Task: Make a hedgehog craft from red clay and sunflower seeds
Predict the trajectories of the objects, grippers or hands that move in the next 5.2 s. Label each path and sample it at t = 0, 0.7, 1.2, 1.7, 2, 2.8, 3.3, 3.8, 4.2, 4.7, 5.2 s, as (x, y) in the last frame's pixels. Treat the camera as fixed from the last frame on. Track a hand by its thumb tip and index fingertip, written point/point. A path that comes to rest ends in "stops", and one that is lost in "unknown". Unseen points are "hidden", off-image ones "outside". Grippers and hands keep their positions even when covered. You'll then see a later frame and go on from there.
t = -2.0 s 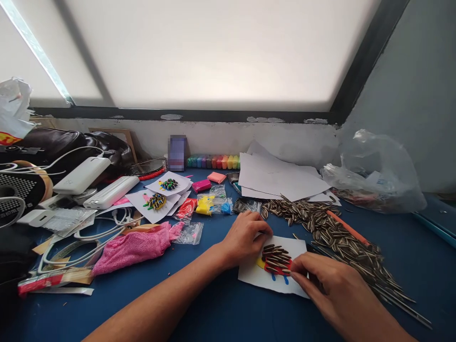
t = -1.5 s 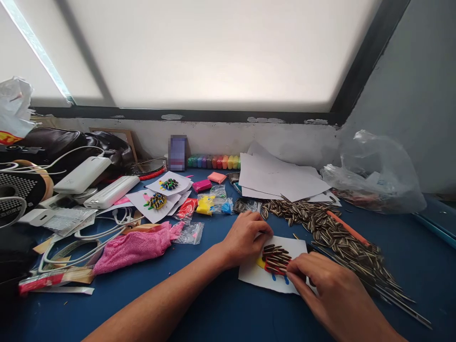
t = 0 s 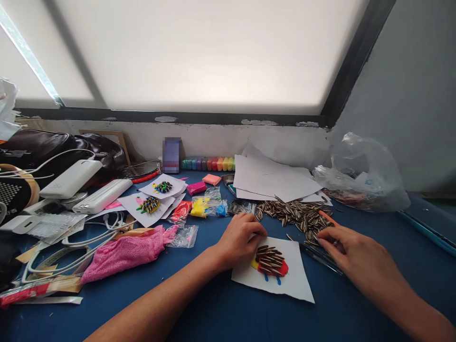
striped sunflower seed: (289, 237) (290, 236) (294, 227) (291, 264) (286, 261) (283, 263) (284, 262) (284, 258) stops
striped sunflower seed: hidden hidden hidden hidden hidden hidden hidden hidden hidden (303, 234) (295, 259)
right hand: (320, 236)/(318, 242) (293, 234)/(292, 239) (296, 227)/(293, 235) (296, 260)/(292, 272) (293, 260)/(286, 268) (289, 263)/(285, 277) (289, 261)/(285, 271) (320, 235)/(317, 240) (316, 235)/(304, 232) (312, 233)/(303, 238) (298, 258)/(293, 265)

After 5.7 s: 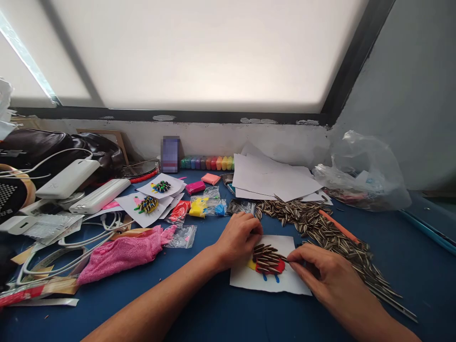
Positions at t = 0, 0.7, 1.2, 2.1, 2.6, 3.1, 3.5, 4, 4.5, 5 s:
striped sunflower seed: hidden hidden hidden hidden hidden (304, 245) (296, 258) (288, 267) (284, 262) (283, 263)
right hand: (292, 259)/(286, 268) (288, 259)/(285, 270) (288, 258)/(288, 273) (303, 233)/(300, 238) (302, 233)/(306, 239) (306, 247)/(303, 244) (298, 257)/(293, 265) (293, 265)/(289, 275) (292, 262)/(286, 270) (317, 240)/(312, 244)

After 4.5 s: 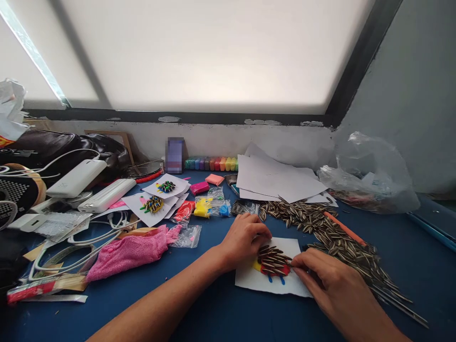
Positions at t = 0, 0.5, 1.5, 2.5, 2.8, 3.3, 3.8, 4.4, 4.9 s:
striped sunflower seed: hidden hidden hidden hidden hidden (299, 225) (295, 264) (293, 268) (289, 265)
right hand: (298, 264)/(292, 272) (322, 242)/(318, 246) (308, 231)/(307, 236) (301, 223)/(288, 223) (299, 227)/(292, 233) (304, 225)/(298, 227) (305, 263)/(295, 270) (300, 268)/(295, 278) (296, 266)/(291, 274)

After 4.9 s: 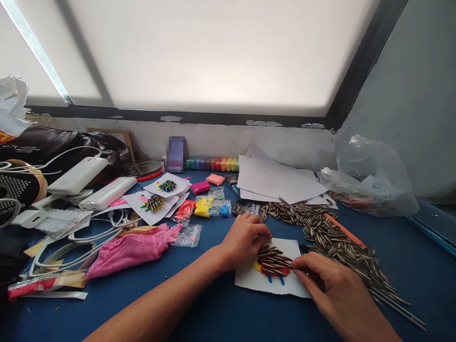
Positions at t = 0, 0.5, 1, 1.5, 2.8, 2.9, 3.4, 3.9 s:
right hand: (295, 267)/(290, 275) (293, 265)/(288, 273) (293, 263)/(289, 276) (326, 243)/(323, 250) (295, 269)/(293, 281) (295, 268)/(290, 277) (293, 268)/(290, 278) (291, 267)/(289, 279)

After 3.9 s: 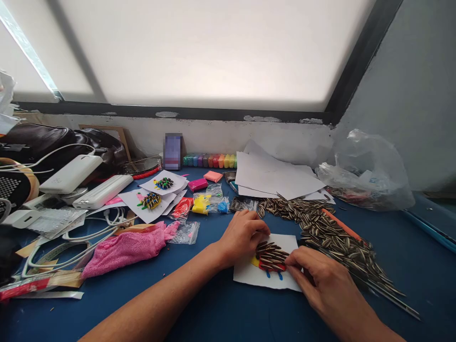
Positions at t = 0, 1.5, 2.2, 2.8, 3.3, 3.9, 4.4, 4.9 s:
striped sunflower seed: hidden hidden hidden hidden hidden hidden (309, 246) (289, 265)
right hand: (290, 261)/(288, 274) (329, 236)/(321, 227) (329, 235)/(322, 238) (321, 235)/(318, 239) (328, 230)/(325, 235) (318, 230)/(314, 233) (314, 250)/(305, 241) (301, 269)/(290, 272)

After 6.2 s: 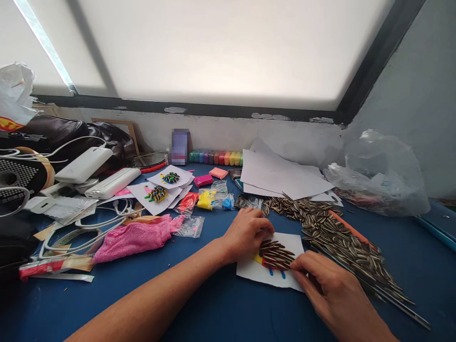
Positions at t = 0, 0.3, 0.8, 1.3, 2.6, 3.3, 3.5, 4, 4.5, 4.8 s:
left hand: (266, 231)/(272, 235) (266, 230)/(272, 235) (266, 231)/(272, 235) (256, 210)/(264, 213) (245, 216)/(253, 212) (241, 214)/(246, 206) (240, 213)/(247, 198) (223, 197)/(226, 191) (224, 194)/(230, 189) (221, 197)/(224, 185)
right hand: (295, 267)/(294, 282) (295, 266)/(293, 280) (307, 261)/(304, 269) (313, 254)/(306, 259) (310, 255)/(306, 265) (314, 261)/(308, 267) (311, 262)/(305, 268) (308, 226)/(305, 234) (308, 238)/(303, 243) (308, 238)/(305, 244)

